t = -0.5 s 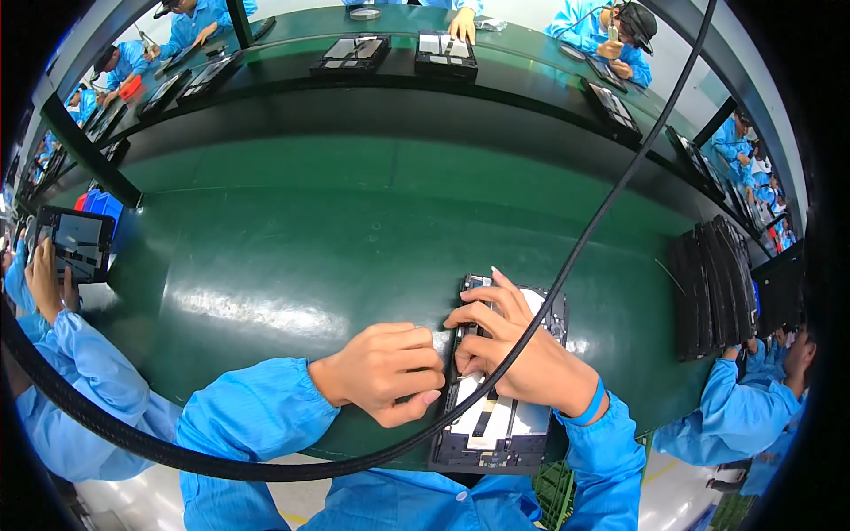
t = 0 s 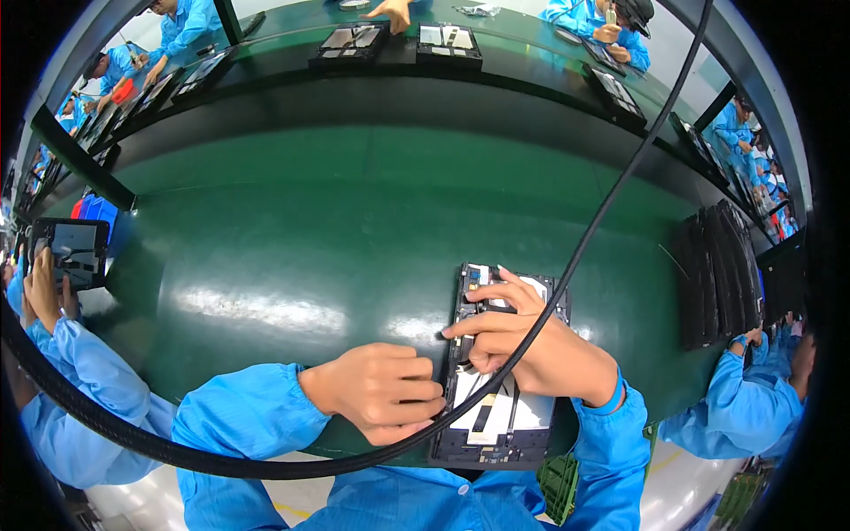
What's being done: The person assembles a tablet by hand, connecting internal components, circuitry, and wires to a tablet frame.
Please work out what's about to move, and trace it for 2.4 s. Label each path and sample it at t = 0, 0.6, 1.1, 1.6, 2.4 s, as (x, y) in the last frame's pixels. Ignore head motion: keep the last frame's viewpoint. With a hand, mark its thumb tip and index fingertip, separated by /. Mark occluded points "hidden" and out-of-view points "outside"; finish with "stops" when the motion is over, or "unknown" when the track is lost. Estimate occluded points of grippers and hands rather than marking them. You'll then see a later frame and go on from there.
left hand: (422, 413)/(435, 401) (426, 418)/(441, 405) (427, 420)/(437, 407) (426, 418)/(428, 409) (417, 386)/(443, 369)
right hand: (495, 362)/(488, 361) (487, 357)/(479, 355) (491, 350)/(470, 339) (489, 351)/(467, 336) (478, 338)/(478, 330)

